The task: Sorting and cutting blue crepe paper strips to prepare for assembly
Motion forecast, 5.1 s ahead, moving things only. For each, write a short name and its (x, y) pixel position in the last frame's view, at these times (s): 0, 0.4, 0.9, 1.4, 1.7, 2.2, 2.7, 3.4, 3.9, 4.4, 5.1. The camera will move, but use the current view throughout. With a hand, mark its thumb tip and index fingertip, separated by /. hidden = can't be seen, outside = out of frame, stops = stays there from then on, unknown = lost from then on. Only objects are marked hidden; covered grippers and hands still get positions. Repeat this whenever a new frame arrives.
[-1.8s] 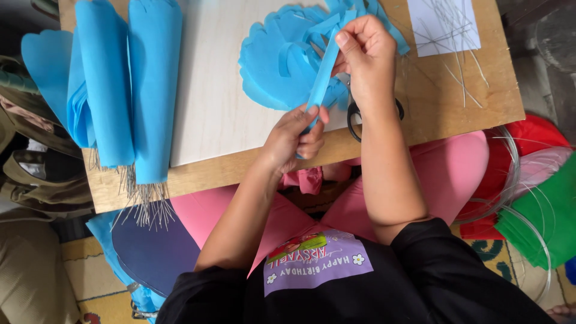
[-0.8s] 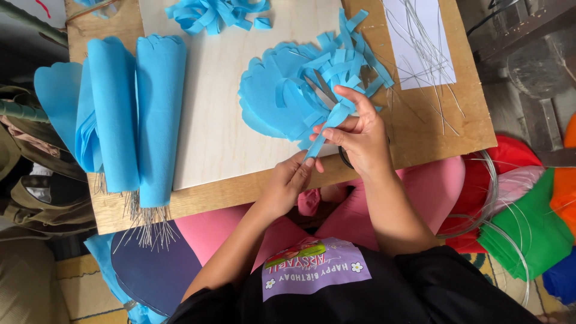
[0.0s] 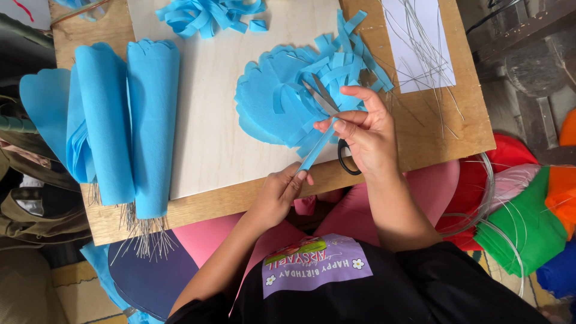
black-handled scissors: (333, 112) (333, 112) (333, 112) (348, 127) (347, 127) (357, 162) (358, 161) (358, 162) (346, 154) (350, 152) (403, 118)
blue crepe paper strip: (320, 146) (304, 151) (310, 172) (271, 160) (264, 148) (264, 140) (270, 138) (271, 141) (287, 152) (295, 156) (269, 164)
left hand: (303, 174)/(311, 187) (320, 165)/(312, 122) (328, 146)/(336, 162) (272, 127)/(286, 136) (266, 116)/(283, 126) (266, 101)/(285, 111) (277, 106)/(292, 121) (280, 109)/(294, 127) (304, 125)/(306, 148) (310, 133)/(316, 150) (273, 139)/(286, 153)
right hand: (333, 124)/(344, 90) (309, 140)/(316, 114) (322, 141)/(332, 114) (353, 163)/(362, 141) (357, 163)/(363, 128) (410, 198)/(345, 167) (427, 204)/(348, 172) (420, 194)/(345, 176) (406, 189)/(331, 169) (412, 175)/(343, 162) (400, 136)/(413, 126)

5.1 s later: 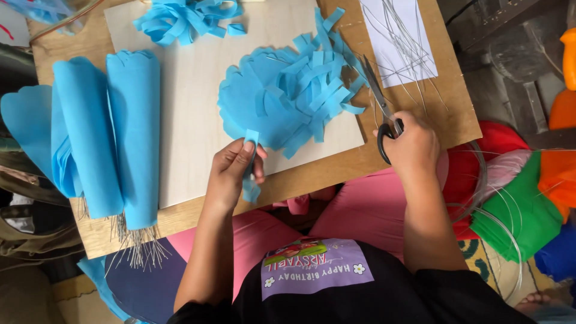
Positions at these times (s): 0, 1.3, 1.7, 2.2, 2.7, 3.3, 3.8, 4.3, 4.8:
black-handled scissors: (386, 112) (371, 111) stops
blue crepe paper strip: (250, 167) (225, 148) (246, 117) (249, 111) (236, 104) (235, 111) (230, 112) hidden hidden
bunch of blue crepe paper strips: (320, 79) (320, 79) (320, 79) (320, 79) (320, 79) (320, 79) (320, 79) (320, 79) (225, 107)
left hand: (252, 141)/(267, 154) (211, 127)/(233, 126) (230, 100)/(254, 94) (224, 68)/(238, 74) (213, 73)/(224, 87) (217, 84)/(228, 72) (219, 78)/(241, 70) (206, 77)/(223, 70) (208, 76)/(232, 83)
right hand: (384, 130)/(395, 120) (419, 140)/(436, 81) (253, 133)/(254, 120) (273, 154)/(273, 155) (327, 95)/(328, 90) (271, 69)/(277, 72) (233, 92)/(240, 81) (277, 104)/(279, 101) (237, 76)/(238, 77)

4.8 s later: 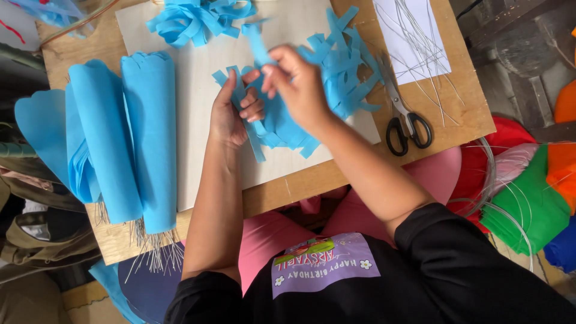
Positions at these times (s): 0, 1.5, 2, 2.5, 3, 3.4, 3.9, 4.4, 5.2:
left hand: (231, 71)/(255, 78) (239, 82)/(252, 73) (236, 75)/(255, 78) (224, 71)/(242, 63) (244, 82)/(252, 63) (228, 74)/(241, 64) (221, 69)/(244, 70) (239, 77)/(245, 75) (259, 94)/(258, 82)
right hand: (264, 70)/(265, 71) (285, 37)/(288, 39) (237, 98)/(238, 103) (327, 72)/(314, 70) (304, 23)/(307, 40) (239, 96)/(242, 98) (254, 88)/(239, 94) (303, 82)/(286, 63) (248, 73)/(253, 78)

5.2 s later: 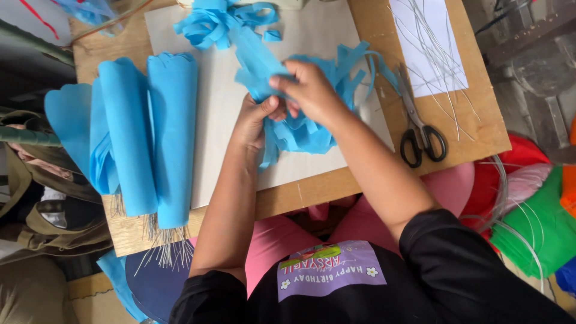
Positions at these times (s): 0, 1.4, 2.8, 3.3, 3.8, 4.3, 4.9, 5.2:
bunch of blue crepe paper strips: (268, 101) (265, 110) (269, 105) (265, 110) (275, 111) (276, 112) (271, 115) (273, 108)
long blue crepe paper strip: (385, 70) (385, 70) (385, 70) (385, 70) (385, 70) (382, 42) (379, 16) (356, 63)
left hand: (280, 100)/(280, 88) (263, 87)/(271, 104) (269, 81)/(278, 81) (264, 80)/(278, 78) (290, 88)/(296, 80) (286, 87)/(292, 87) (277, 90)/(293, 81) (265, 76)/(290, 77)
right hand: (273, 80)/(277, 85) (271, 96)/(272, 91) (271, 112)/(276, 92) (333, 94)/(364, 85) (366, 80)/(369, 58) (348, 48)/(350, 41) (373, 2)/outside (344, 31)/(349, 35)

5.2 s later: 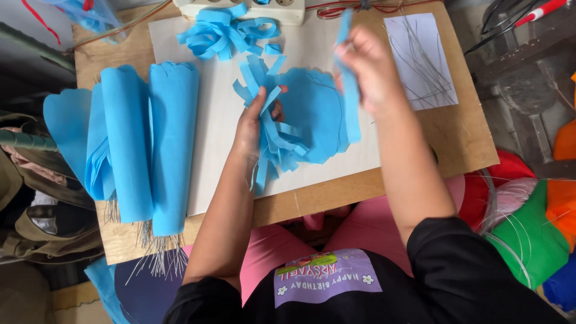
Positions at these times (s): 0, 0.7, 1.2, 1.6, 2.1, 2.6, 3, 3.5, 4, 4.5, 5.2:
bunch of blue crepe paper strips: (268, 119) (278, 121) (274, 139) (265, 170) (288, 168) (293, 174) (291, 179) (285, 172) (290, 175) (296, 177) (295, 167)
long blue crepe paper strip: (348, 79) (287, 138) hidden hidden hidden hidden hidden hidden hidden hidden hidden
left hand: (261, 87)/(286, 89) (287, 103)/(286, 89) (281, 126)/(282, 131) (267, 143)/(284, 150) (293, 141)/(305, 154) (306, 147)/(307, 150) (313, 160)/(308, 173) (300, 152)/(305, 153) (302, 146)/(311, 157) (309, 159)/(316, 160) (305, 147)/(315, 154)
right hand: (337, 49)/(343, 52) (290, 113)/(290, 111) (351, 104)/(353, 101) (373, 102)/(382, 102) (302, 141)/(308, 118) (338, 141)/(335, 124) (344, 95)/(347, 93) (342, 84)/(350, 81) (345, 125)/(345, 116) (367, 95)/(369, 90) (304, 133)/(307, 129)

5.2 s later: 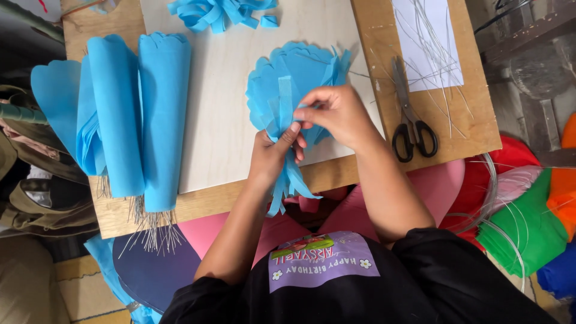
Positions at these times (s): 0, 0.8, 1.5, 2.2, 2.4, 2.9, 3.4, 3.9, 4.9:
bunch of blue crepe paper strips: (286, 146) (289, 156) (289, 150) (278, 149) (269, 148) (264, 143) (278, 146) (282, 152) (277, 146)
left hand: (296, 125)/(307, 132) (304, 137)/(315, 140) (304, 128)/(317, 130) (282, 120)/(295, 137) (271, 120)/(282, 129) (266, 117)/(275, 111) (284, 119)/(293, 117) (297, 126)/(303, 139) (286, 120)/(294, 112)
right hand: (296, 110)/(300, 106) (331, 85)/(335, 78) (302, 97)/(310, 75) (331, 93)/(335, 86) (381, 107)/(389, 96) (339, 74)/(348, 57) (337, 80)/(341, 76) (324, 94)/(328, 88) (381, 64)/(385, 65)

